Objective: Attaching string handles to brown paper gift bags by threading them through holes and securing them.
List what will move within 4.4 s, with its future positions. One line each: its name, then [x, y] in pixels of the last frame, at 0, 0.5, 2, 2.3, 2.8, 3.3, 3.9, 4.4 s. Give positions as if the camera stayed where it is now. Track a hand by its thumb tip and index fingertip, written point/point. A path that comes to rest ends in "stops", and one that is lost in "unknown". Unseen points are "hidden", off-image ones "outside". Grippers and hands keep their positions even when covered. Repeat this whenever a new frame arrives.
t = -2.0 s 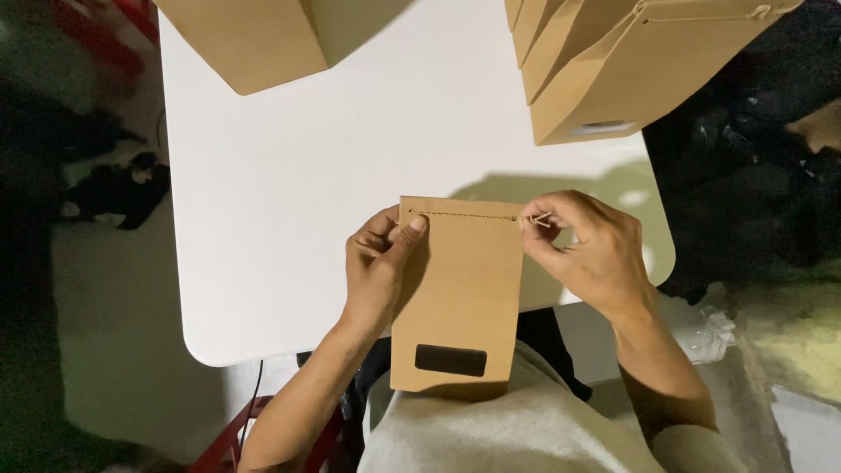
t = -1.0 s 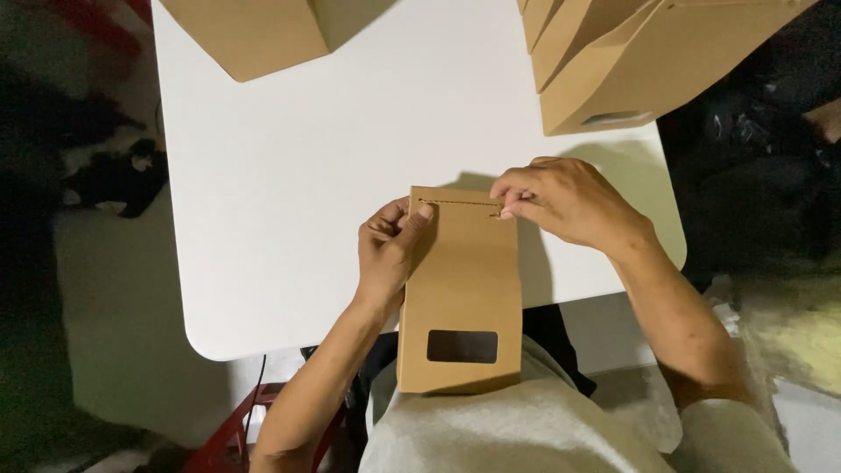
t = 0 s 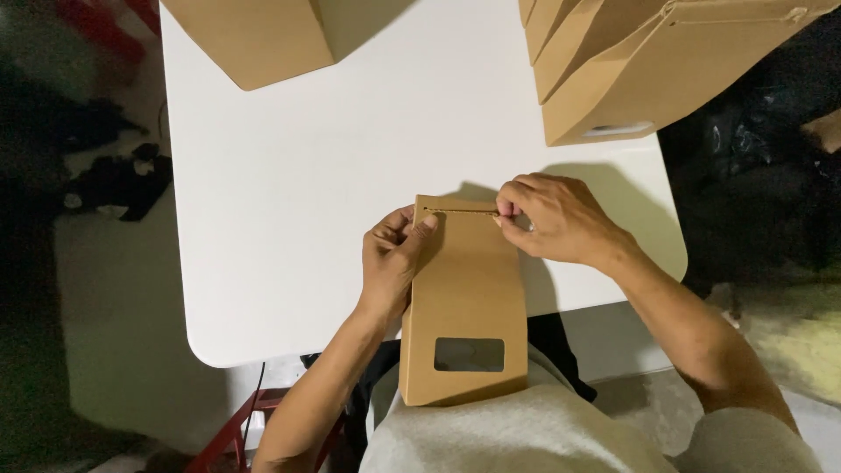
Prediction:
brown paper gift bag with window: [467, 300] [468, 298] [467, 299] [468, 293] [473, 294] [679, 163] [692, 125] [680, 136]
brown paper gift bag with window: [254, 38] [254, 38] [254, 38] [254, 38] [254, 38] [254, 38] [254, 38] [262, 87]
left hand: [442, 213]/[443, 212] [437, 217]/[438, 215] [438, 216]/[438, 213] [439, 214]/[440, 209] [428, 240]/[424, 223] [382, 280]/[375, 244] [243, 172]/[178, 121] [186, 58]/[194, 54]
right hand: [504, 224]/[517, 220] [510, 223]/[510, 226] [502, 215]/[505, 212] [515, 202]/[520, 201] [521, 332]/[514, 274] [698, 200]/[718, 145] [677, 166]/[709, 97] [646, 187]/[677, 134]

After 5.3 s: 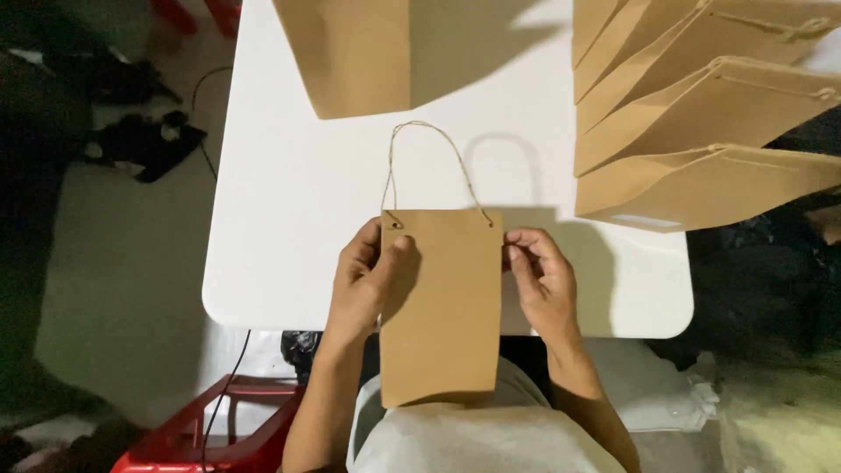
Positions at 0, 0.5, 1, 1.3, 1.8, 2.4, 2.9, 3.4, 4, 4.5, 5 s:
brown paper gift bag with window: [440, 305] [450, 306] [451, 309] [450, 310] [447, 306] [446, 299] [451, 295] [417, 277] [451, 293] [391, 300] [490, 379]
left hand: [406, 238]/[414, 227] [412, 230]/[431, 213] [411, 236]/[430, 220] [407, 242]/[423, 228] [406, 235]/[423, 219] [402, 238]/[415, 225] [407, 237]/[418, 241] [411, 192]/[420, 205] [542, 366]/[533, 317] [509, 335]/[528, 344] [513, 377]/[520, 378]
right hand: [511, 251]/[505, 236] [516, 261]/[518, 245] [519, 248]/[517, 237] [516, 251]/[515, 237] [551, 243]/[553, 241] [556, 267]/[545, 237] [576, 270]/[575, 264] [684, 438]/[710, 388] [702, 388]/[695, 383] [818, 328]/[777, 288] [522, 183]/[508, 179]

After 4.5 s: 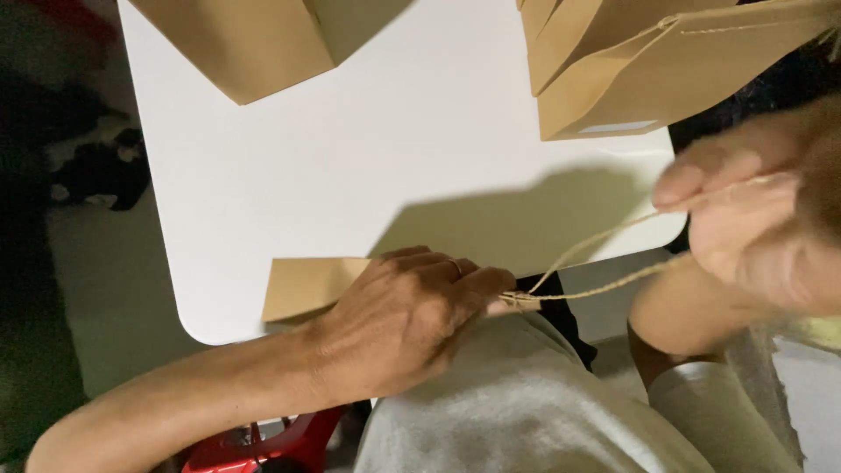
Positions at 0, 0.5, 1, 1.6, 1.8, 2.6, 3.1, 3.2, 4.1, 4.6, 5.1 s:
brown paper gift bag with window: [342, 289] [444, 362] [420, 256] [443, 277] [437, 276] [418, 274] [413, 276] [414, 277] [420, 266] [685, 182] [678, 126]
left hand: [473, 296]/[494, 301] [456, 358]/[474, 351] [356, 194]/[373, 221] [392, 215]/[403, 207] [392, 210]/[403, 201] [395, 207]/[411, 203] [395, 213]/[411, 209] [391, 215]/[407, 210] [347, 237]/[356, 213] [381, 278]/[376, 234] [373, 269]/[374, 244]
right hand: [813, 209]/[759, 174] [452, 122]/[438, 122] [571, 209]/[566, 206] [485, 218]/[484, 210] [493, 217]/[481, 214] [476, 199]/[491, 204] [476, 196]/[486, 201] [477, 191]/[490, 201] [492, 312]/[488, 248] [694, 228]/[710, 176] [646, 171]/[669, 125]

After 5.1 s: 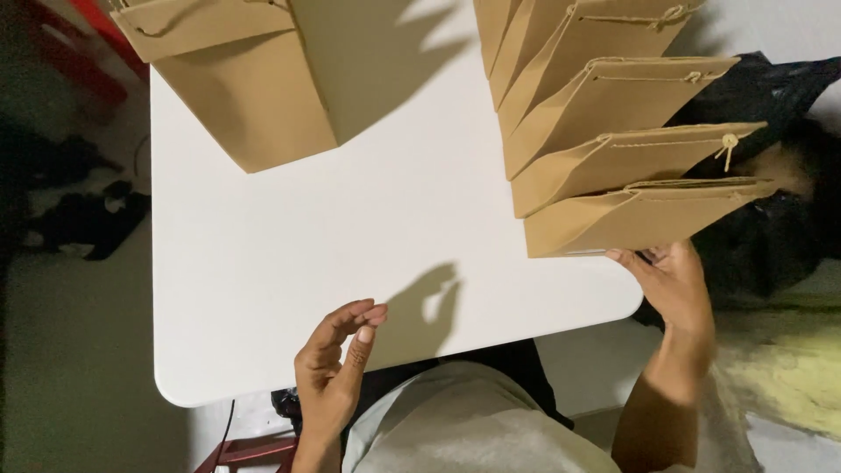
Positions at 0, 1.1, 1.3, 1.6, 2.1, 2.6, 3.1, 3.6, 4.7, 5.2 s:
brown paper gift bag with window: [631, 219] [610, 75] [604, 56] [594, 36] [552, 91] stops
brown paper gift bag with string handles: [236, 84] [236, 84] [236, 84] [236, 84] [236, 84] [246, 81] [396, 312] [416, 331] [421, 330] [423, 380]
left hand: [368, 330]/[370, 306] [366, 323]/[368, 301] [366, 320]/[368, 299] [361, 317]/[364, 297] [161, 92]/[100, 57] [174, 54]/[191, 50] [345, 238]/[356, 240] [381, 253]/[390, 267] [365, 256]/[370, 272] [471, 305]/[444, 281]
right hand: [611, 250]/[628, 213] [592, 123]/[613, 77] [586, 104]/[607, 59] [580, 89]/[594, 46] [586, 121]/[637, 69] [531, 237]/[529, 211] [529, 243]/[527, 221] [477, 277]/[482, 259] [661, 249]/[660, 249] [693, 389]/[687, 368]

